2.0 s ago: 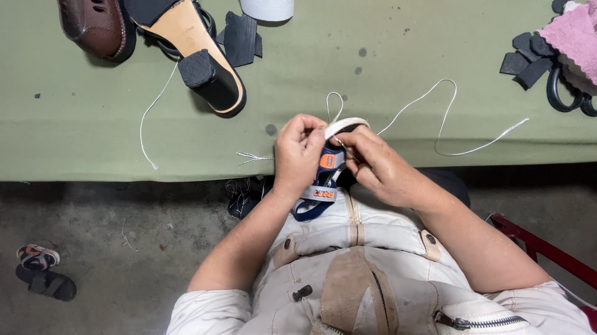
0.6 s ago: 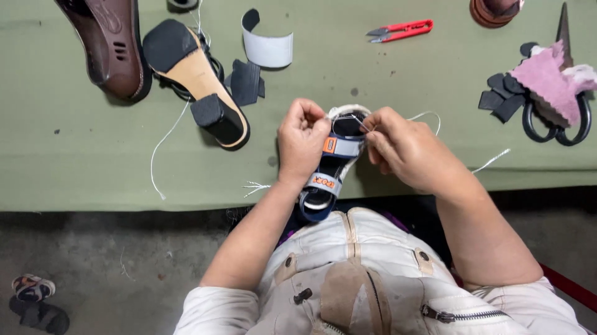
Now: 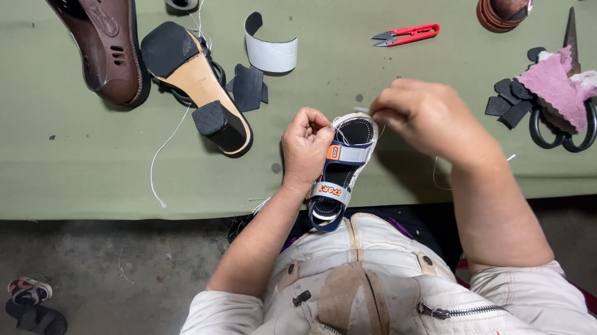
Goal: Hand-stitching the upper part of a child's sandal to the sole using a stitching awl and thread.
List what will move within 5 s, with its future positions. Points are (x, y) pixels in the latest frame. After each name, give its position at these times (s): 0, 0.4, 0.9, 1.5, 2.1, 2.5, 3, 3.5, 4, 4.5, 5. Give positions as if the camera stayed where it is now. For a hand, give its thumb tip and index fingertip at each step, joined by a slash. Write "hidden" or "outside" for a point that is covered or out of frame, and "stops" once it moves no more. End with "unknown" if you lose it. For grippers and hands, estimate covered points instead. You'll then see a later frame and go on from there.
navy and orange child's sandal: (340, 169) (336, 173) (338, 173) (337, 174) (337, 174) (333, 175) (334, 180) (338, 188) (337, 190) stops
wooden-handled stitching awl: (370, 111) (425, 49) stops
white stitching thread: (347, 125) (339, 130) (343, 132) (337, 129) (336, 130) (330, 134) (337, 135) (343, 151) (346, 148) (336, 143) (327, 138)
left hand: (328, 128)/(325, 124) (328, 129)/(324, 128) (328, 129)/(323, 127) (328, 128)/(324, 127) (331, 128)/(327, 125) (323, 131)/(323, 126) (321, 129)/(322, 126) (326, 135)/(331, 137) (329, 133)/(334, 136) (326, 134)/(332, 131) (342, 179)/(324, 154)
right hand: (377, 116)/(382, 115) (333, 151)/(349, 131) (352, 125)/(357, 133) (345, 122)/(346, 131) (353, 138)/(339, 138) (341, 133)/(336, 140) (341, 129)/(350, 128) (338, 135)/(340, 130) (360, 148)/(356, 149) (350, 144)/(345, 154) (344, 141)/(343, 142)

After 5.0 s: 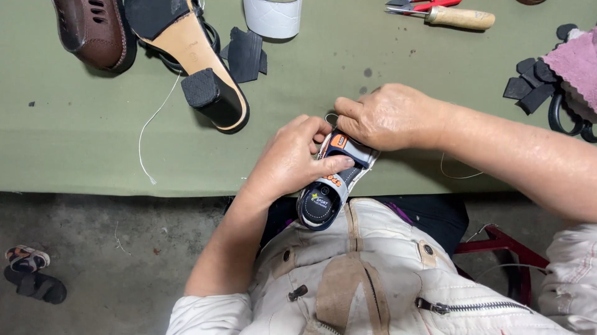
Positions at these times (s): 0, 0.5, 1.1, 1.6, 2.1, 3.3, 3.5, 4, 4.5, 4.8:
white stitching thread: (332, 115) (364, 130) (370, 129) (380, 120) (435, 102) (385, 149) (382, 151) (368, 166) (359, 164) (356, 166)
left hand: (347, 161)/(328, 133) (339, 164)/(334, 135) (336, 161)/(335, 137) (331, 159)/(334, 141) (337, 161)/(337, 137) (299, 123)/(302, 123) (269, 120)/(276, 126) (320, 143)/(320, 140) (327, 165)/(308, 166) (334, 168)/(298, 174)
right hand: (351, 120)/(349, 121) (361, 125)/(367, 121) (374, 108)/(367, 106) (389, 104)/(386, 103) (520, 113)/(550, 67) (409, 143)/(399, 143) (406, 155)/(402, 154) (374, 177)/(366, 173) (363, 173)/(355, 167) (359, 173)/(355, 169)

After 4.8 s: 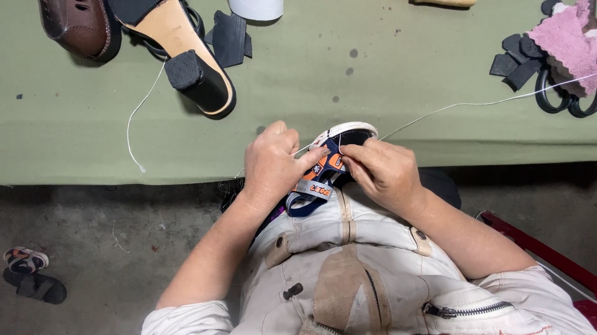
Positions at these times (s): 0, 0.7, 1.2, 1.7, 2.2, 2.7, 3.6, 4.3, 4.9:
navy and orange child's sandal: (325, 166) (325, 170) (326, 178) (344, 162) (431, 104) (436, 88) (378, 92) (369, 98) (363, 90)
wooden-handled stitching awl: (435, 2) (435, 2) (435, 2) (435, 2) (435, 2) (435, 2) (435, 2) (435, 2) (457, 57)
white stitching thread: (340, 145) (350, 148) (342, 172) (425, 135) (464, 77) stops
left hand: (322, 152)/(287, 160) (305, 149)/(288, 168) (334, 203)/(314, 156) (356, 182)/(326, 150) (429, 140)/(410, 71) (393, 88)/(355, 111) (349, 128)/(359, 59) (370, 97)/(358, 59) (364, 72)/(356, 65)
right hand: (346, 155)/(342, 151) (349, 161)/(355, 163) (348, 189)/(346, 186) (405, 182)/(395, 153) (503, 69)/(498, 49) (527, 57)/(509, 46) (415, 93)/(425, 76) (463, 38)/(481, 0) (457, 67)/(461, 45)

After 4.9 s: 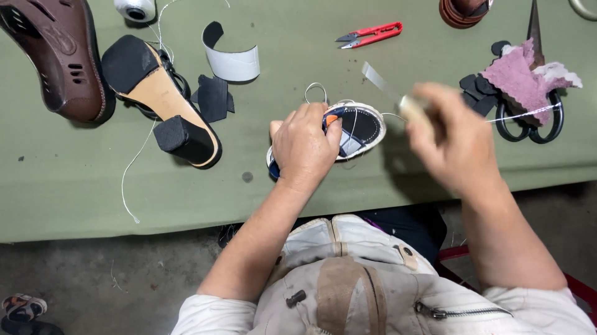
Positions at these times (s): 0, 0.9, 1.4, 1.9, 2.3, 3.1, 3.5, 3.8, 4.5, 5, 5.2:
navy and orange child's sandal: (336, 136) (339, 135) (341, 134) (341, 135) (343, 134) (343, 137) (343, 137) (343, 138) (340, 144) (328, 156) (328, 158)
wooden-handled stitching awl: (410, 110) (386, 151) (388, 157) (383, 157) (381, 160) (379, 159) (382, 156) (382, 160) (373, 161) stops
left hand: (334, 122)/(327, 115) (341, 129)/(330, 105) (340, 132)/(331, 108) (354, 134)/(334, 113) (359, 133)/(335, 115) (357, 134)/(337, 117) (358, 136)/(337, 118) (358, 139)/(337, 118) (363, 156)/(335, 115) (340, 118)/(347, 114) (339, 118)/(346, 114)
right hand: (412, 118)/(413, 99) (394, 168)/(389, 148) (391, 169)/(389, 148) (387, 170)/(386, 152) (381, 171)/(383, 152) (377, 169)/(380, 149) (388, 164)/(385, 148) (392, 161)/(379, 150) (380, 162)/(370, 148) stops

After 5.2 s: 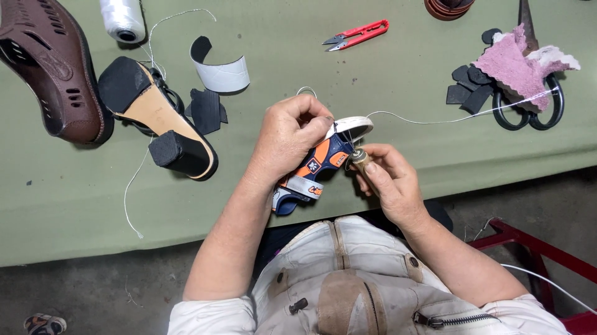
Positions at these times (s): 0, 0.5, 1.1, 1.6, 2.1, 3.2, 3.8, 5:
white stitching thread: (410, 122) (410, 122) (410, 122) (410, 122) (410, 122) (410, 122) (410, 122) (433, 122)
left hand: (327, 121)/(333, 116) (329, 120)/(334, 124) (331, 136)/(332, 130) (339, 146)/(339, 127) (340, 149)/(343, 127) (338, 142)/(340, 104) (339, 146)/(340, 126) (335, 119)/(329, 126)
right hand: (371, 164)/(361, 149) (363, 167)/(354, 148) (358, 163)/(351, 148) (363, 143)/(371, 131) (355, 122)/(353, 118) (358, 119)/(359, 123) (356, 122)/(356, 123) (354, 125)/(350, 111)

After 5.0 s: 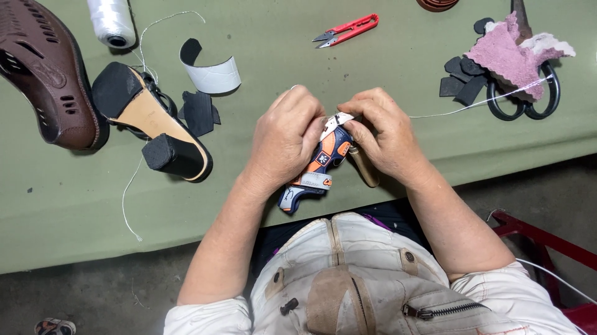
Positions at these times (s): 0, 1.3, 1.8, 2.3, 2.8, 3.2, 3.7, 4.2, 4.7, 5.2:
left hand: (325, 117)/(319, 123) (340, 119)/(332, 123) (328, 125)/(315, 133) (333, 120)/(320, 130) (339, 117)/(331, 120) (353, 112)/(339, 106) (336, 123)/(323, 125) (332, 123)/(337, 112) (340, 115)/(352, 105) (341, 117)/(346, 114)
right hand: (346, 122)/(341, 108) (345, 124)/(344, 119) (352, 119)/(357, 120) (357, 115)/(361, 119) (356, 116)/(362, 122) (356, 116)/(361, 121) (355, 114)/(360, 119) (353, 111)/(359, 117) (354, 109)/(357, 110) (346, 108)/(349, 112)

